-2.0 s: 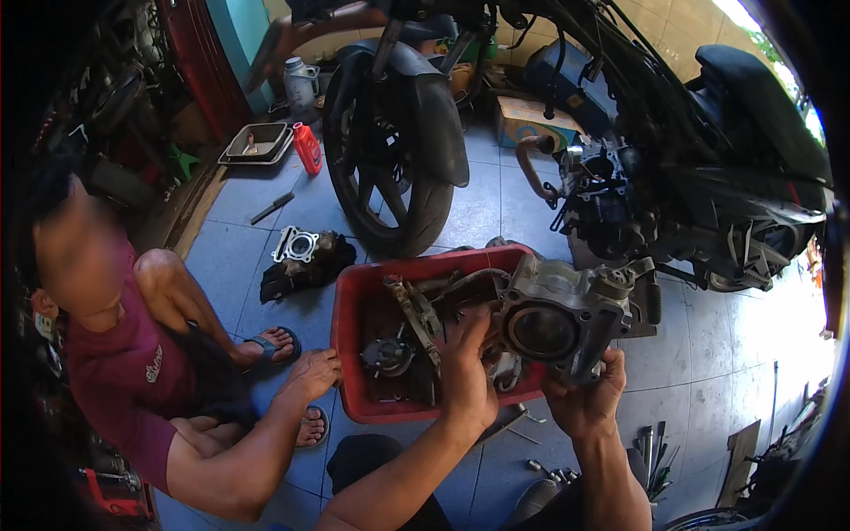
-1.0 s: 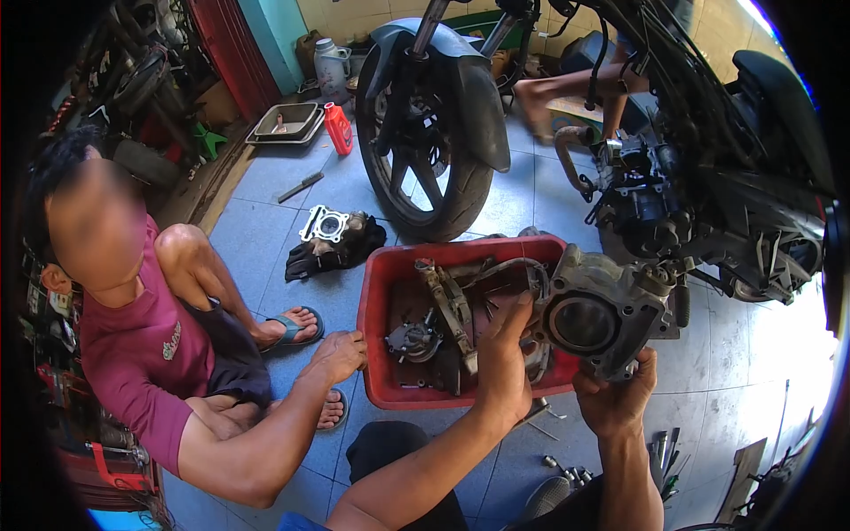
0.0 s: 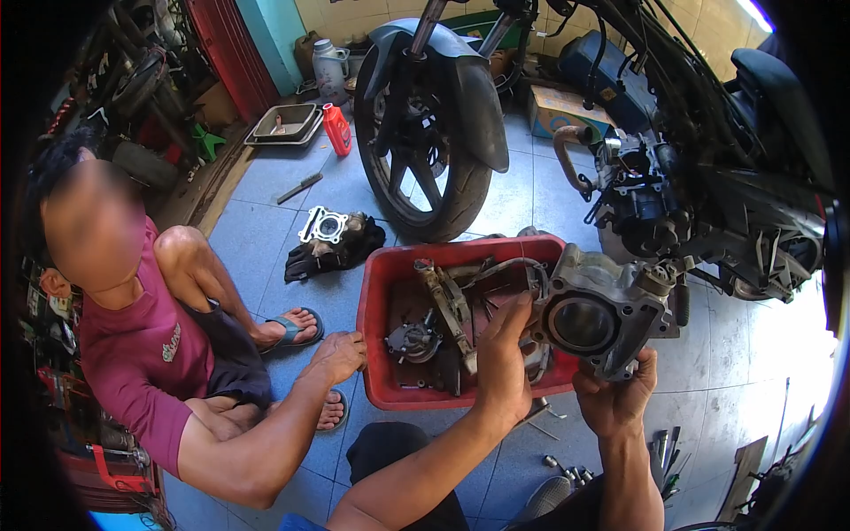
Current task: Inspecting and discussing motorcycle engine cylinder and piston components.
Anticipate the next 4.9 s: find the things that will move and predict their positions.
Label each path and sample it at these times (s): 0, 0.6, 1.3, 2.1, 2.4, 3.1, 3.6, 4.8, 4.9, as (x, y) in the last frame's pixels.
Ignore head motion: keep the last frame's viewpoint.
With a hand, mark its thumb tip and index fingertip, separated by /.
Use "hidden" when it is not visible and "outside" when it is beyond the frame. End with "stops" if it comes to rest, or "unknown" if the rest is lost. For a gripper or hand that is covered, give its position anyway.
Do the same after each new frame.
silver engine cylinder block: (603, 308) (603, 307) (604, 308) (604, 308) (604, 309) (614, 305) (632, 296) (623, 299) (624, 299)
left hand: (520, 301)/(536, 293) (521, 301)/(535, 293) (519, 300)/(533, 293) (520, 300)/(532, 294) (520, 300)/(535, 293) (518, 295)/(543, 284) (611, 372)/(601, 316) (629, 376)/(598, 310) (630, 377)/(600, 310)
right hand: (637, 341)/(620, 338) (638, 342)/(621, 336) (640, 342)/(617, 335) (640, 341)/(619, 335) (641, 342)/(619, 335) (645, 339)/(628, 339) (659, 331)/(638, 320) (659, 339)/(631, 316) (659, 339)/(631, 316)

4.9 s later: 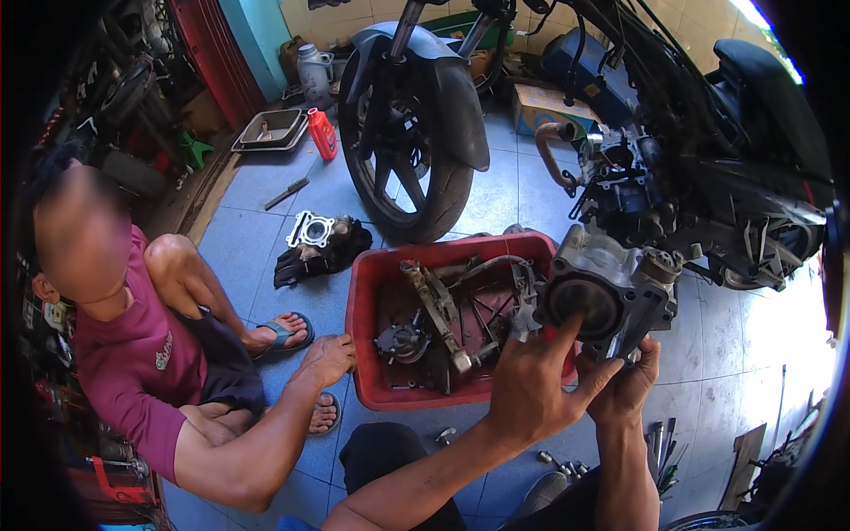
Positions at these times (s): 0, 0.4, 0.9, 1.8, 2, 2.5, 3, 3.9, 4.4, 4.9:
silver engine cylinder block: (608, 292) (608, 292) (608, 292) (608, 290) (608, 290) (608, 290) (598, 292) (577, 297) (567, 296) (567, 296)
left hand: (615, 370)/(582, 304) (617, 370)/(580, 304) (618, 367)/(582, 306) (515, 295)/(536, 294) (514, 294)/(533, 290) (510, 294)/(530, 289) (510, 295)/(529, 289) (489, 295)/(512, 294) (483, 293)/(505, 289) (484, 292)/(505, 285)

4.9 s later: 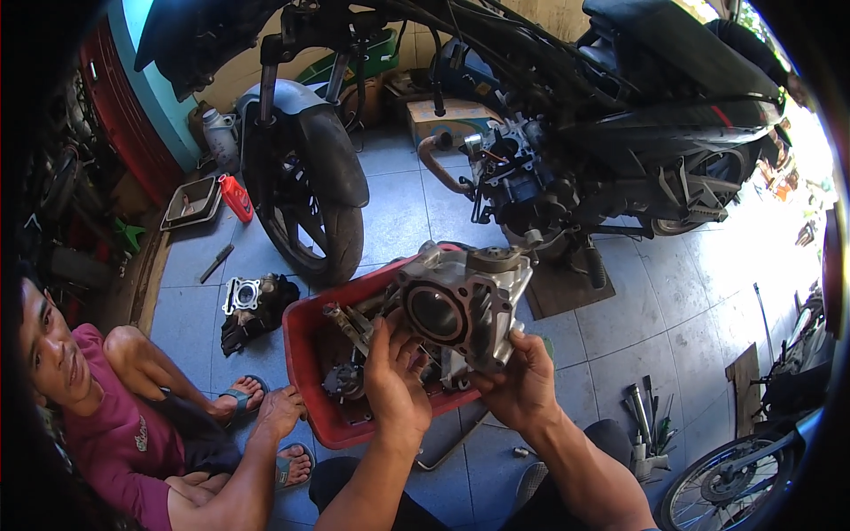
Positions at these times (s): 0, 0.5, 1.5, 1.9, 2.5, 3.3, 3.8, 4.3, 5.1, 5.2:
silver engine cylinder block: (461, 304) (559, 252) (470, 302) (469, 304) (464, 307) (471, 304) (477, 302) (476, 302) (459, 308) (461, 307)
left hand: (376, 321)/(402, 308) (414, 322)/(444, 305) (386, 321)/(415, 313) (384, 322)/(412, 313) (381, 322)/(409, 312) (388, 319)/(413, 310) (331, 306)/(320, 302) (397, 321)/(422, 317) (385, 322)/(406, 317) (386, 322)/(407, 315)
right hand: (519, 330)/(491, 328) (592, 293)/(573, 290) (521, 330)/(496, 329) (517, 333)/(492, 329) (511, 337)/(482, 327) (521, 334)/(489, 334) (531, 325)/(504, 327) (528, 332)/(503, 334) (512, 336)/(481, 339) (511, 336)/(481, 339)

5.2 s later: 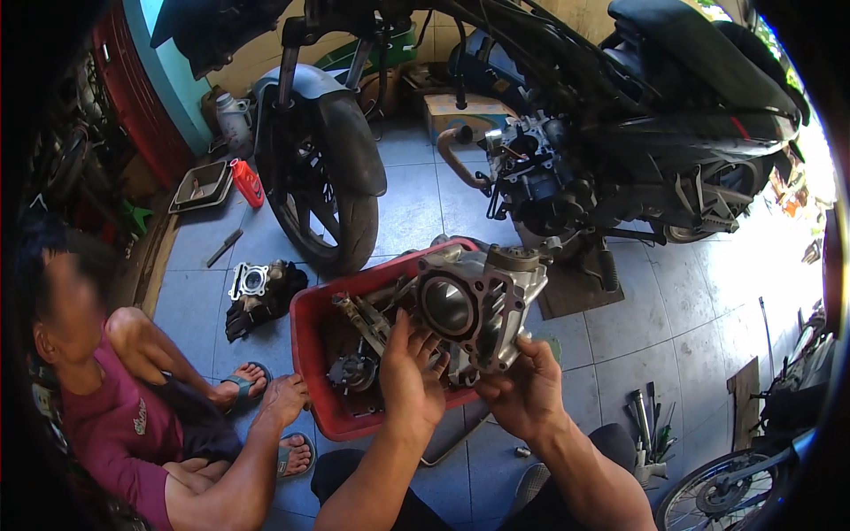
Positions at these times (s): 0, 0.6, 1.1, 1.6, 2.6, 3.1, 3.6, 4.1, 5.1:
silver engine cylinder block: (475, 304) (474, 305) (472, 308) (483, 307) (501, 302) (526, 302) (510, 293) (494, 299) (487, 306)
left hand: (398, 315)/(419, 310) (392, 314)/(415, 308) (376, 313)/(391, 303) (313, 310)/(315, 297) (388, 315)/(411, 296) (386, 329)/(413, 300) (435, 332)/(435, 308) (500, 341)/(466, 312) (509, 351)/(470, 317)
right hand: (525, 336)/(494, 338) (522, 342)/(490, 340) (529, 342)/(497, 338) (536, 338)/(507, 338) (548, 331)/(522, 332) (573, 317)/(536, 315) (557, 320)/(532, 323) (551, 322)/(528, 330) (546, 325)/(523, 328)

